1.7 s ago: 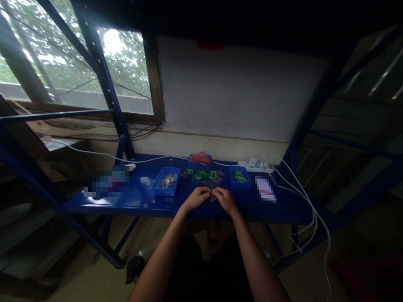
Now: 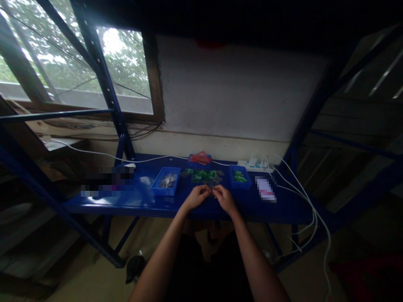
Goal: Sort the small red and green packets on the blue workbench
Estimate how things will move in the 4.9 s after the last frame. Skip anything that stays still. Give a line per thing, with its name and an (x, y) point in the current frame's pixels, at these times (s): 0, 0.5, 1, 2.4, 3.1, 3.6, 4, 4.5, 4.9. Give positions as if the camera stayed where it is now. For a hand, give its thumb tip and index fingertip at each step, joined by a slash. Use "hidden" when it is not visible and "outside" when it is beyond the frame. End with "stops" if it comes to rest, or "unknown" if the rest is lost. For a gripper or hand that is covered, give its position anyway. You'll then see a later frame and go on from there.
left hand: (211, 191)/(211, 195) (211, 188)/(209, 190) (211, 192)/(209, 197) (192, 182)/(192, 181) (201, 185)/(202, 189) (210, 193)/(209, 197) (208, 198)/(207, 201) stops
right hand: (213, 189)/(212, 191) (214, 189)/(212, 189) (214, 192)/(209, 191) (215, 189)/(213, 191) (212, 191)/(212, 188) (213, 191)/(213, 194) (209, 195)/(210, 198) stops

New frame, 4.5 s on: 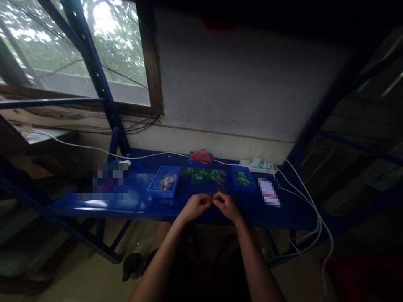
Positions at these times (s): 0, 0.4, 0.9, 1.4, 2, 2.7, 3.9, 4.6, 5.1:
left hand: (211, 203)/(211, 206) (210, 200)/(210, 203) (212, 197)/(211, 201) (210, 195)/(210, 199) (211, 198)/(211, 200) (209, 197)/(209, 200) (209, 191)/(209, 200) (211, 195)/(209, 200) (211, 196)/(210, 200)
right hand: (213, 199)/(213, 202) (214, 196)/(211, 202) (215, 193)/(213, 196) (212, 197)/(212, 198) (212, 198)/(212, 201) (213, 196)/(212, 198) (216, 195)/(212, 193) (213, 197)/(211, 199) (214, 195)/(213, 191)

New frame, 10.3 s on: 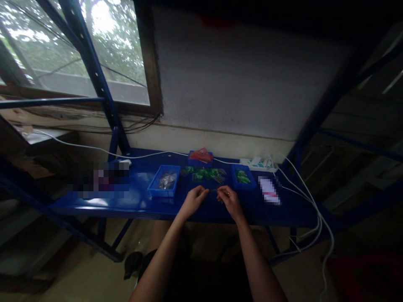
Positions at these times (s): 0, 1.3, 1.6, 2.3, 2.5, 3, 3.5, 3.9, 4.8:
small clear plastic packet: (213, 190) (211, 192) (211, 192) (211, 191) (212, 191) (208, 189) (168, 178) hidden hidden
left hand: (209, 189)/(206, 196) (211, 194)/(208, 196) (211, 195)/(208, 197) (210, 194)/(208, 196) (210, 194)/(208, 196) (205, 190)/(203, 192) (165, 173)/(164, 173) (189, 181)/(189, 180) (199, 186)/(200, 189)

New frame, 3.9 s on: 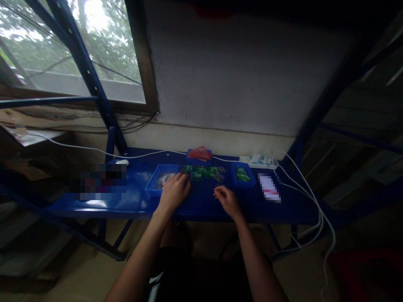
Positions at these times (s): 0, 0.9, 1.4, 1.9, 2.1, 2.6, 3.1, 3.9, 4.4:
green packet in clear wrapper: (197, 174) (198, 177) (212, 189) (212, 191) (213, 189) (214, 190) stops
left hand: (188, 181)/(187, 179) (198, 185)/(199, 188) (208, 184)/(207, 190) (210, 186)/(210, 188) (215, 192)/(214, 194) (216, 194)/(212, 199) (212, 190)/(210, 197) stops
right hand: (215, 191)/(213, 191) (215, 191)/(213, 191) (216, 188)/(217, 183) (215, 190)/(217, 195) (216, 189)/(217, 194) (215, 191)/(214, 194) stops

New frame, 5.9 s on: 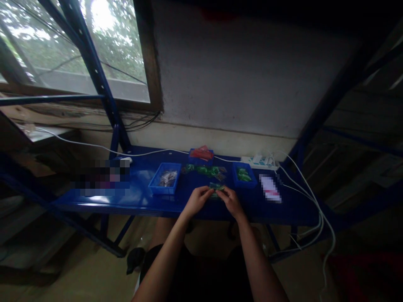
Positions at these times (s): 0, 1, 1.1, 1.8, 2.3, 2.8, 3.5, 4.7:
left hand: (214, 189)/(212, 197) (214, 189)/(211, 197) (214, 189)/(211, 197) (214, 189)/(211, 197) (214, 188)/(211, 196) (212, 188)/(212, 189) (214, 188)/(210, 190) (211, 188)/(209, 187)
right hand: (217, 190)/(215, 193) (217, 190)/(216, 194) (217, 190)/(216, 194) (217, 190)/(216, 193) (218, 189)/(219, 193) (220, 187)/(217, 188) (218, 189)/(214, 190) (222, 185)/(221, 183)

